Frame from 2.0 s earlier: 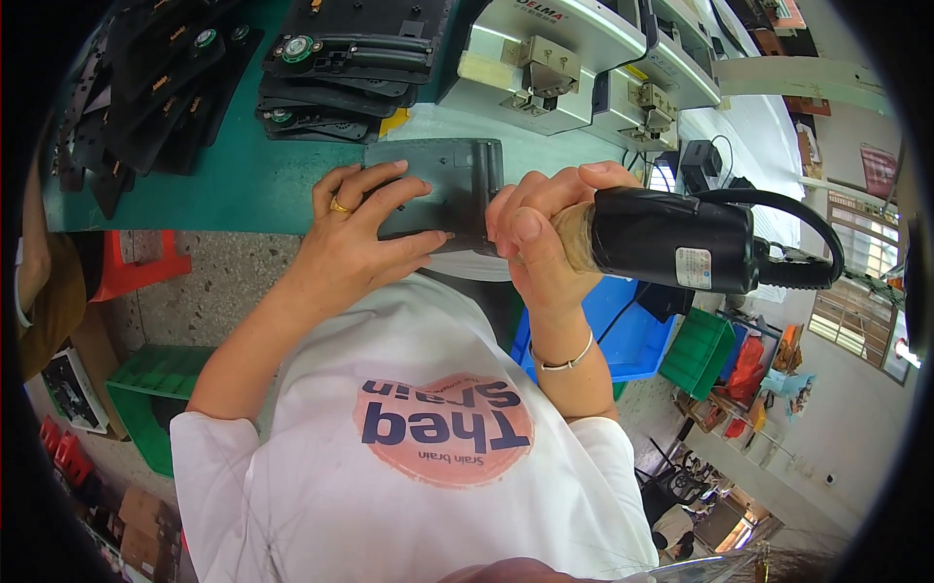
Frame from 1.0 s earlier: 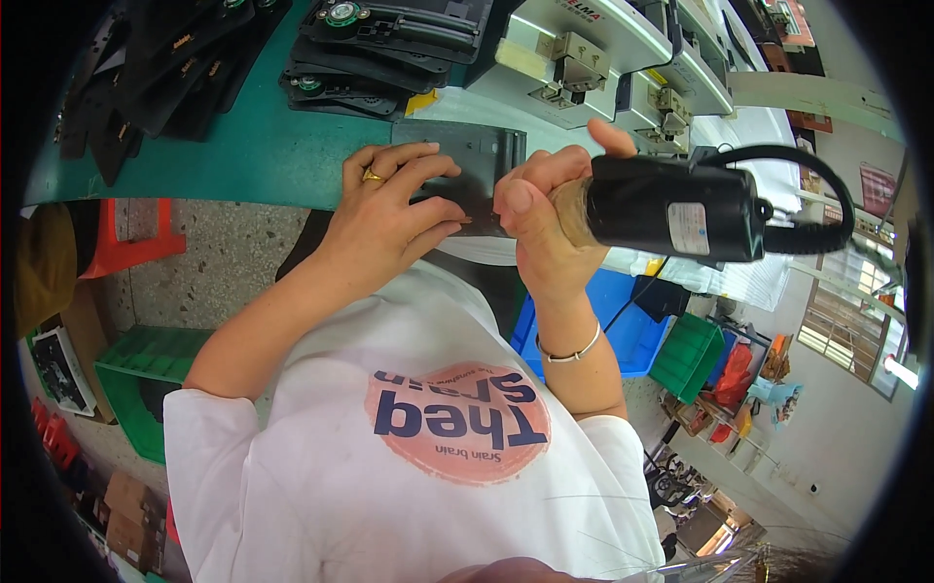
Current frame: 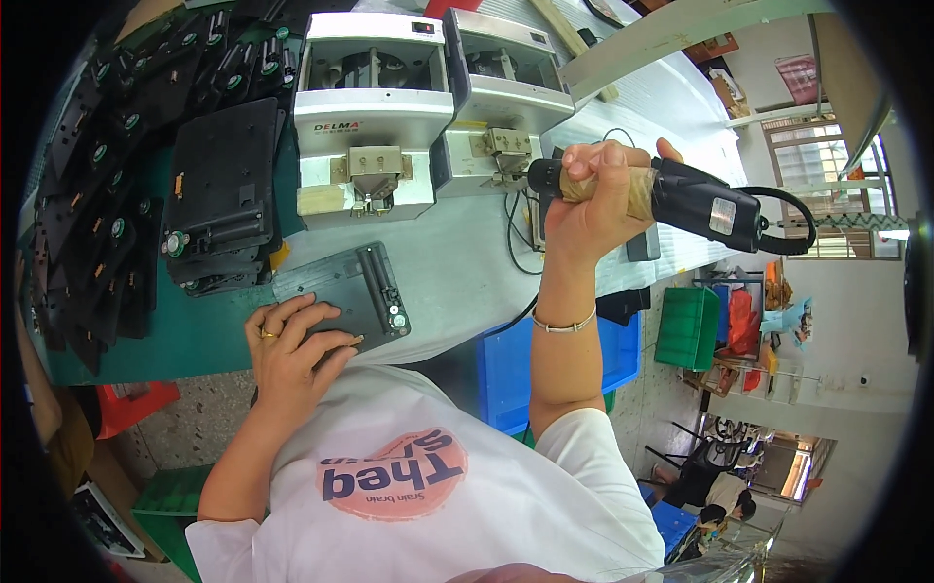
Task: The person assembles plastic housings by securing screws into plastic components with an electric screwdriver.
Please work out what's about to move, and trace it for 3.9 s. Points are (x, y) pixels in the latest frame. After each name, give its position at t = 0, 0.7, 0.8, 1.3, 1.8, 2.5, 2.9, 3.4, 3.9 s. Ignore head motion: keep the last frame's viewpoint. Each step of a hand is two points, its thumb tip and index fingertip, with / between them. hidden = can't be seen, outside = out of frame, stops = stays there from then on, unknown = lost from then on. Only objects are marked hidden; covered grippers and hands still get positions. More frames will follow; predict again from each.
black corded electric screwdriver: (657, 195) (625, 115) (623, 124) (462, 336) (440, 334) (424, 369) (425, 347) (605, 285) (589, 257)
black plastic housing plate: (344, 300) (341, 303) (340, 305) (344, 297) (346, 294) (350, 291) (351, 286) (350, 298) (144, 355)
left hand: (346, 355)/(343, 345) (344, 359)/(341, 340) (344, 366)/(341, 331) (354, 354)/(341, 298) (357, 355)/(342, 298) (361, 357)/(344, 296) (360, 353)/(343, 292) (370, 347)/(352, 280) (104, 362)/(174, 243)
right hand: (609, 145)/(665, 139) (561, 96)/(601, 70) (559, 105)/(601, 80) (369, 338)/(416, 273) (357, 330)/(398, 268) (339, 360)/(378, 321) (341, 339)/(387, 296) (573, 258)/(623, 216) (561, 234)/(597, 207)

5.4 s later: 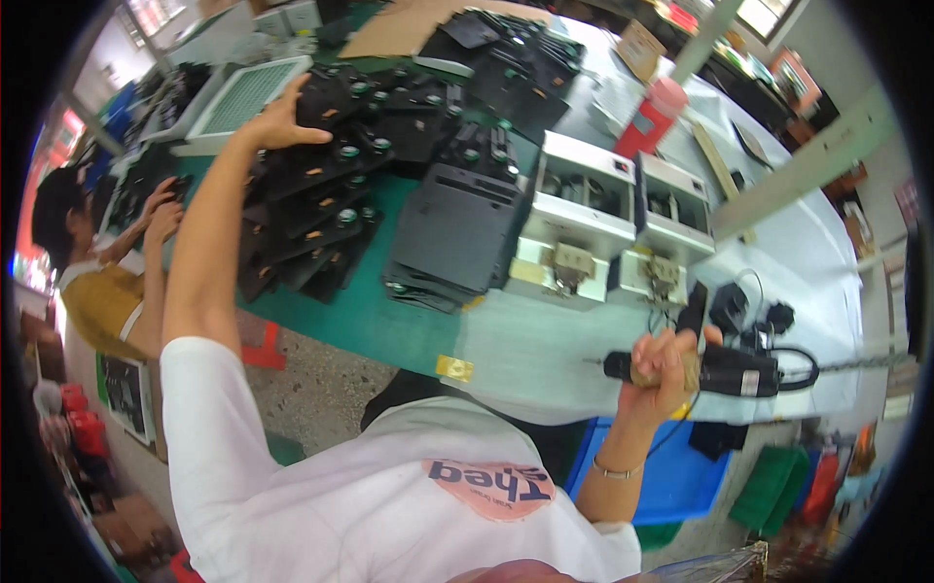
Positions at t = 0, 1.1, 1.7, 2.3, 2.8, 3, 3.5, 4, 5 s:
black corded electric screwdriver: (695, 370) (670, 264) (689, 322) (670, 372) (649, 369) (650, 375) (661, 357) (690, 338) (680, 285)
black plastic housing plate: (327, 99) (455, 387) (512, 354) stops
left hand: (323, 138)/(307, 74) (425, 445)/(431, 338) (495, 400)/(511, 345) (527, 416)/(553, 393) (527, 411)/(553, 393) (523, 396)/(553, 385) (524, 402)/(555, 394) (547, 393)/(560, 380) (554, 391)/(557, 383)
right hand: (675, 350)/(711, 318) (575, 253)/(616, 211) (632, 304)/(672, 263) (625, 353)/(671, 319) (572, 355)/(637, 312) (569, 356)/(616, 339) (615, 343)/(658, 316) (663, 309)/(715, 278) (623, 250)/(672, 223)

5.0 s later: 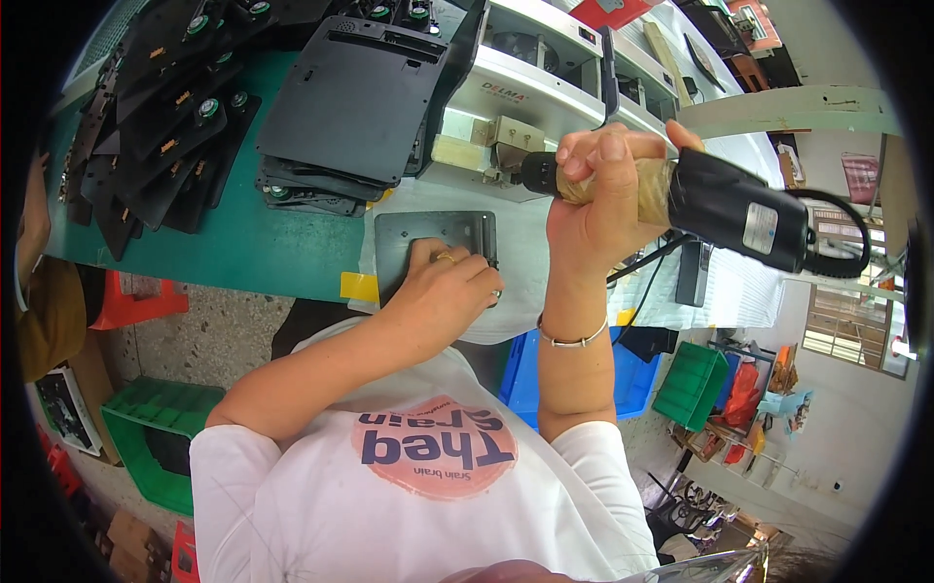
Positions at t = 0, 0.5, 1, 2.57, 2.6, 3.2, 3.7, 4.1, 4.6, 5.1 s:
black corded electric screwdriver: (683, 194) (665, 97) (695, 226) (648, 346) (649, 348) (659, 356) (656, 354) (651, 356) (641, 324) (634, 319)
left hand: (488, 301)/(491, 292) (488, 302)/(488, 291) (450, 313)/(465, 298) (479, 319)/(492, 303) (480, 319)/(491, 303) (483, 323)/(484, 315) (481, 321)/(483, 311) (481, 324)/(483, 315) (465, 307)/(490, 291) (453, 308)/(490, 293)
right hand: (609, 135)/(677, 115) (554, 76)/(603, 43) (621, 189)/(670, 144) (600, 322)/(659, 286) (603, 324)/(663, 287) (611, 335)/(675, 297) (608, 335)/(672, 295) (600, 341)/(663, 298) (578, 301)/(635, 264) (558, 298)/(624, 260)

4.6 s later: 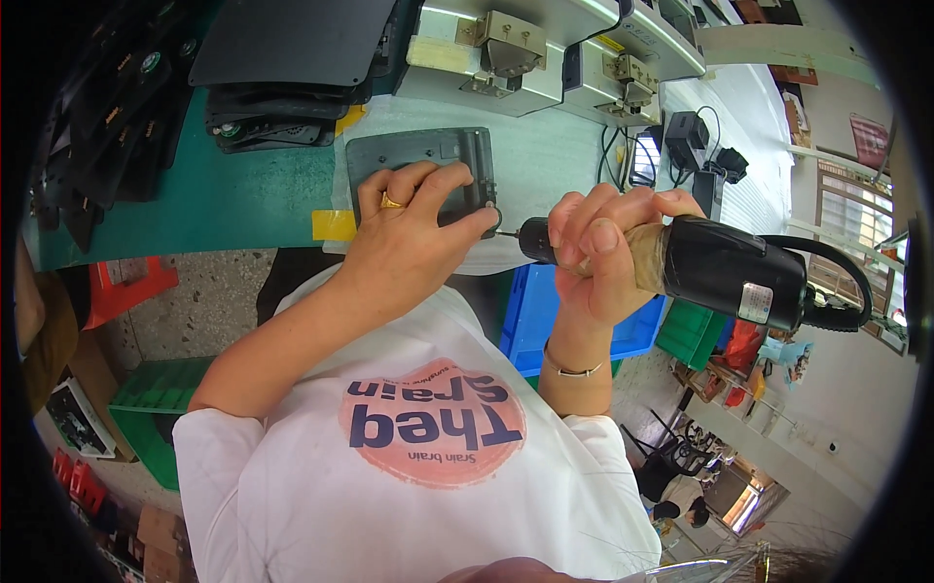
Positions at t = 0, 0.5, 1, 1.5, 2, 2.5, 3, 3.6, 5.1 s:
black corded electric screwdriver: (679, 261) (668, 254) (652, 280) (652, 275) (656, 274) (673, 223) (662, 218) (763, 208) (744, 189)
left hand: (460, 241)/(488, 221) (446, 242)/(488, 224) (444, 244)/(487, 224) (444, 242)/(489, 223) (449, 245)/(487, 230) (451, 242)/(483, 228) (452, 239)/(484, 227) (439, 244)/(479, 231) (437, 244)/(448, 209)
right hand: (601, 229)/(670, 186) (575, 225)/(653, 181) (547, 250)/(642, 226) (535, 227)/(640, 191) (566, 227)/(650, 206) (595, 181)/(669, 146) (509, 217)/(594, 152) (742, 144)/(782, 156) (718, 151)/(759, 118)

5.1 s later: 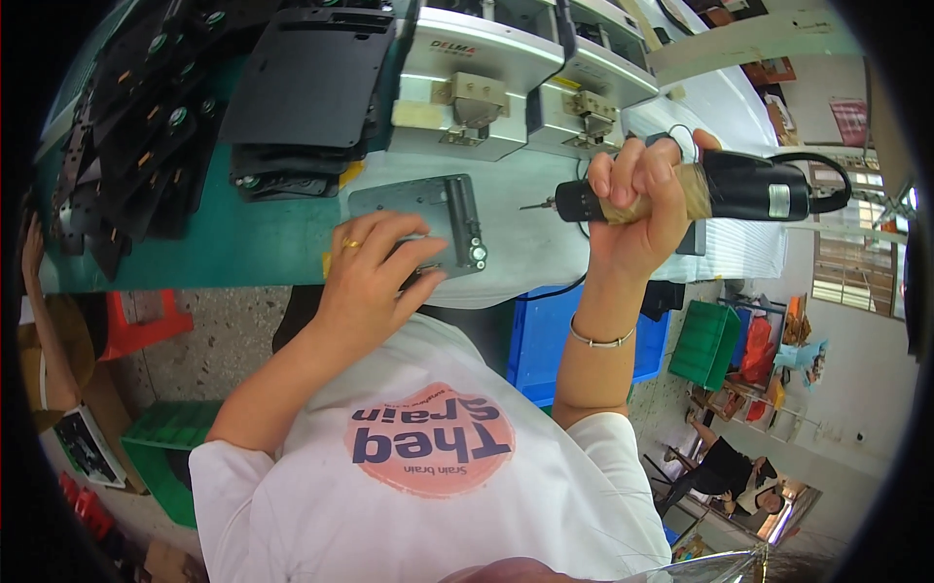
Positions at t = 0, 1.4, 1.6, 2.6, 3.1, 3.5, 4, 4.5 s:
black corded electric screwdriver: (693, 189) (621, 253) (590, 260) (557, 247) (552, 257) (601, 273) (580, 281) (560, 266)
left hand: (431, 280)/(437, 247) (403, 297)/(402, 289) (408, 297)/(419, 280) (410, 286)/(421, 271) (415, 287)/(424, 273) (425, 286)/(415, 277) (431, 289)/(419, 281) (410, 298)/(407, 262)
right hand: (660, 160)/(699, 121) (582, 239)/(639, 181) (522, 247)/(582, 184) (425, 254)/(467, 184) (435, 260)/(487, 204) (571, 261)/(634, 196) (516, 278)/(598, 213) (468, 264)/(547, 198)

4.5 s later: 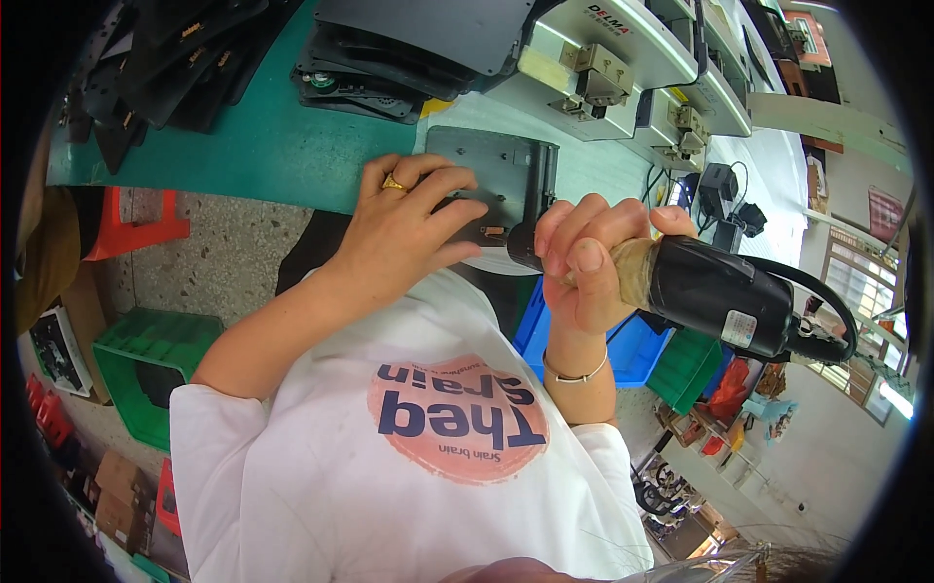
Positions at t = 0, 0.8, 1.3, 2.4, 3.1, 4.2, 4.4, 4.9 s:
black corded electric screwdriver: (668, 277) (638, 250) (629, 281) (642, 255) (740, 315) (694, 278) (693, 280) (683, 268)
black plastic housing plate: (487, 184) (486, 183) (491, 181) (489, 187) (455, 209) outside outside outside
left hand: (460, 255)/(471, 217) (469, 249)/(471, 219) (474, 254)/(478, 216) (467, 244)/(496, 178) (423, 317)/(447, 166) outside outside (441, 6)/outside
right hand: (578, 246)/(669, 206) (492, 234)/(572, 156) (509, 222)/(602, 208) (499, 221)/(608, 155) (745, 301)/(780, 272) (673, 249)/(707, 226) (670, 253)/(706, 230) (659, 239)/(693, 220)

